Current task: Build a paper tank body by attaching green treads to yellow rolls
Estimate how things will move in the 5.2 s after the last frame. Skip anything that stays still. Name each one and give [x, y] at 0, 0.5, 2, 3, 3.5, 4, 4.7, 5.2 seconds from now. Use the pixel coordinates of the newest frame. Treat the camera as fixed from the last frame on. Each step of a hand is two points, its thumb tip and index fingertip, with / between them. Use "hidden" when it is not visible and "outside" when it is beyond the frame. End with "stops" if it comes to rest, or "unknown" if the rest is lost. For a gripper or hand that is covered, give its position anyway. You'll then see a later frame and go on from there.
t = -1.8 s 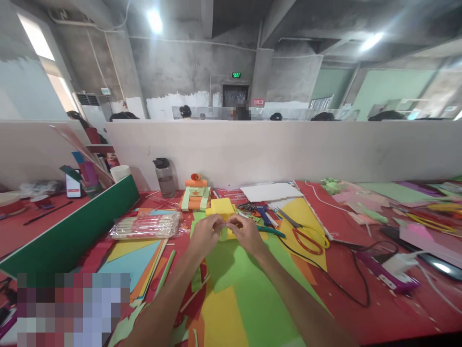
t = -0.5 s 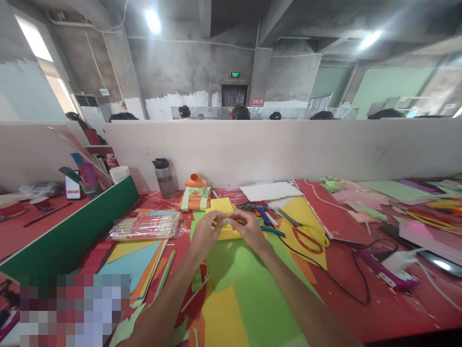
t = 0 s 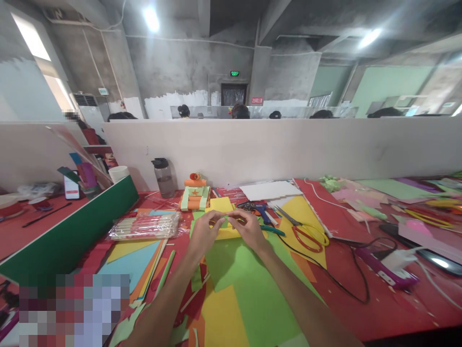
left hand: [224, 218]/[227, 216] [225, 219]/[226, 219] [225, 221]/[227, 221] [223, 220]/[224, 218] [225, 220]/[225, 220] [222, 225]/[225, 226] [226, 221]/[227, 219] [225, 218]/[227, 217]
right hand: [229, 217]/[226, 215] [229, 219]/[226, 217] [229, 221]/[228, 219] [228, 221]/[224, 216] [228, 220]/[224, 217] [226, 223]/[225, 226] [229, 219]/[228, 218] [229, 219]/[228, 216]

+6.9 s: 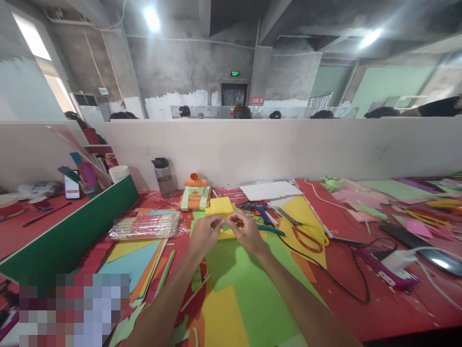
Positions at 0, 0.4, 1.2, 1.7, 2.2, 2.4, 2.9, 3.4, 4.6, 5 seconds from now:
left hand: [223, 221]/[225, 226] [222, 219]/[224, 224] [224, 219]/[224, 219] [225, 219]/[227, 219] [224, 220]/[226, 222] [225, 221]/[225, 225] [226, 224]/[226, 226] [229, 225]/[231, 220] stops

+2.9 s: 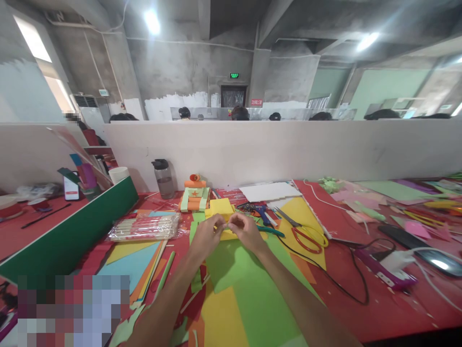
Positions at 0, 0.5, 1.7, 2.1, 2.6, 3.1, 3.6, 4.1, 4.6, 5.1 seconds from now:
left hand: [226, 225]/[226, 227] [228, 226]/[230, 221] [227, 223]/[227, 220] [227, 220]/[228, 218] [228, 220]/[226, 218] [228, 222]/[227, 219] [227, 222]/[226, 220] [225, 224]/[224, 226] [223, 223]/[223, 225] [223, 225]/[226, 221]

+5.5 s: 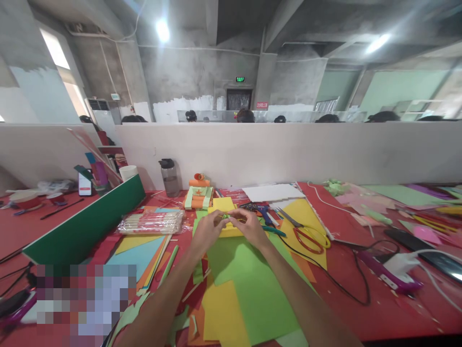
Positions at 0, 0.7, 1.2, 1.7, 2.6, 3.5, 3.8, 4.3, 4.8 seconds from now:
green accordion-folded paper strip: [228, 219] [231, 209] [228, 215] [225, 210] [227, 212] [228, 210] [228, 209] [231, 205] [223, 212]
left hand: [228, 219]/[228, 219] [207, 203]/[208, 203] [224, 221]/[223, 212] [209, 209]/[208, 212] [202, 204]/[201, 206] [202, 204]/[201, 206] [201, 204]/[200, 205] [202, 201]/[199, 201] [198, 200]/[197, 197]
right hand: [230, 218]/[227, 213] [248, 208]/[245, 206] [242, 213]/[241, 210] [245, 210]/[245, 206] [260, 205]/[259, 205] [248, 219]/[249, 214] [253, 216]/[250, 208] [261, 212]/[259, 206] [261, 210]/[260, 207]

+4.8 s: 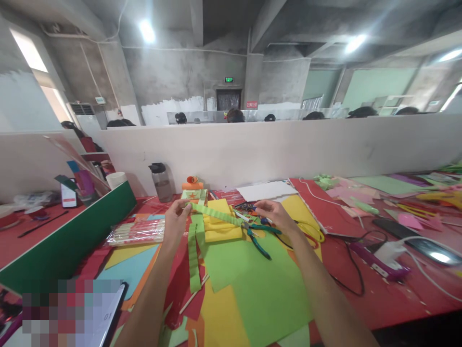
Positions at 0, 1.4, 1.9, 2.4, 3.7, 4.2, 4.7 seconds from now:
green accordion-folded paper strip: [217, 215] [237, 244] stops
left hand: [191, 204]/[190, 201] [219, 218]/[216, 220] [222, 223]/[221, 227] [201, 212]/[199, 217] [217, 231]/[217, 234] [190, 227]/[187, 226] [195, 241]/[198, 226]
right hand: [256, 210]/[255, 207] [236, 221]/[232, 216] [223, 232]/[218, 225] [223, 230]/[221, 230] [221, 236]/[221, 229] [221, 232]/[220, 231] [222, 232]/[221, 230]

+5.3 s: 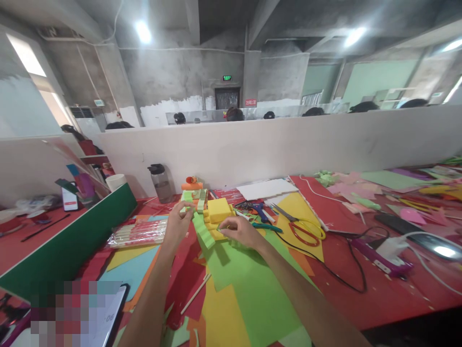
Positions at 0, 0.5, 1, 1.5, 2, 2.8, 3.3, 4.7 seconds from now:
green accordion-folded paper strip: [240, 246] [243, 247] [254, 260] [256, 259] [255, 253] [248, 247] [243, 247] [241, 243]
green accordion-folded paper strip: [201, 227] [206, 216] [204, 217] [202, 222] [193, 221] [193, 223] [190, 223] [190, 228]
left hand: [194, 210]/[195, 208] [201, 210]/[195, 199] [204, 211]/[194, 200] [201, 223]/[201, 215] [215, 234]/[221, 225] [216, 233]/[221, 229] unknown
right hand: [221, 231]/[221, 231] [221, 232]/[226, 229] [222, 232]/[226, 228] [224, 229]/[224, 225] [227, 228]/[228, 223] [229, 228]/[226, 220] [229, 228]/[227, 221] [227, 227]/[230, 223]

